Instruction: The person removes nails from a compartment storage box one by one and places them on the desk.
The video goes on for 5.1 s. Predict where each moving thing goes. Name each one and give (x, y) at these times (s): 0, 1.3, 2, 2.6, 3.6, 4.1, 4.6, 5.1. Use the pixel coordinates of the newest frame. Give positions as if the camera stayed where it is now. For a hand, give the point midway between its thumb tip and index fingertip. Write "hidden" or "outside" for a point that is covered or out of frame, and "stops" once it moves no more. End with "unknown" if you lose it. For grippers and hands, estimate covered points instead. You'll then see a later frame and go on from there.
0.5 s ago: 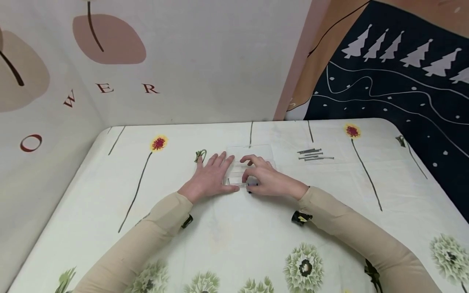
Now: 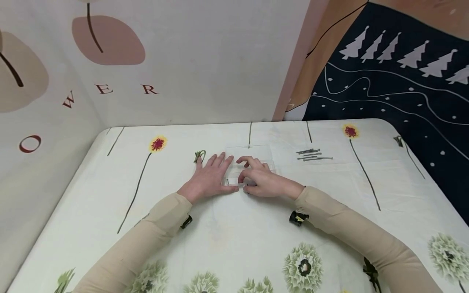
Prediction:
small metal nail: (240, 183) (248, 175) (266, 169) (289, 166) (298, 170) stops
right hand: (236, 187) (244, 176) (261, 169) (283, 163) (295, 164) (289, 165) (273, 169) (253, 176)

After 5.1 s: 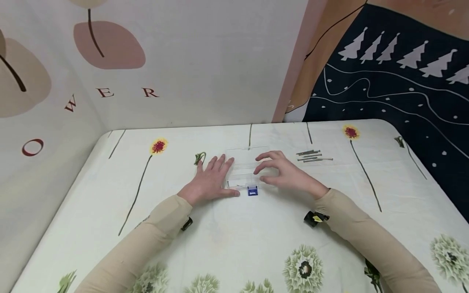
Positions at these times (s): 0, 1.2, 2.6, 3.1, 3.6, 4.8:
small metal nail: (238, 186) hidden (241, 184) (247, 177) (258, 173) (291, 171)
right hand: (252, 177) (238, 193) (236, 185) (243, 179) (254, 174) (285, 168)

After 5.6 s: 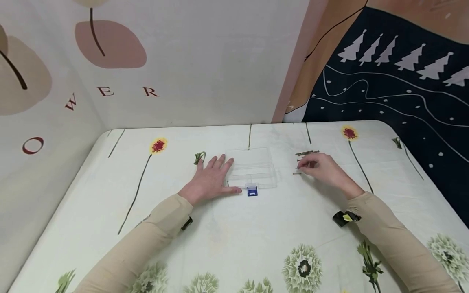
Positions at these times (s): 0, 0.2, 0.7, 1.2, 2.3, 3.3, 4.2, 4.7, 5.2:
right hand: (293, 169) (294, 170) (290, 168) (271, 172) (236, 190) stops

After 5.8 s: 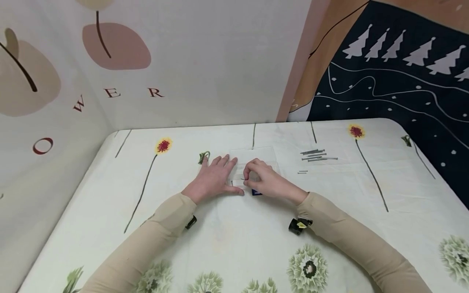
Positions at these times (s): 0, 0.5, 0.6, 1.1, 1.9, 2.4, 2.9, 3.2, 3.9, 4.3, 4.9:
small metal nail: (243, 180) (254, 174) (257, 173) (281, 166) (303, 165) (303, 169) stops
right hand: (239, 182) (249, 176) (253, 174) (277, 167) (299, 164) (298, 166) (287, 166) (269, 169) (243, 179) (232, 185) (227, 189)

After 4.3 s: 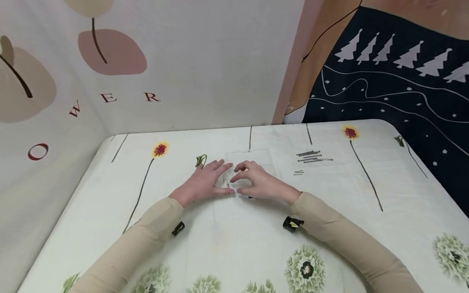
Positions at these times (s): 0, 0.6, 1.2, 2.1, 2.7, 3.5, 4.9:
small metal nail: (229, 186) (229, 186) (229, 186) (230, 187) (230, 188) (243, 180) (294, 173)
right hand: (228, 187) (224, 192) (226, 193) (226, 192) (223, 192) (236, 180) (286, 170)

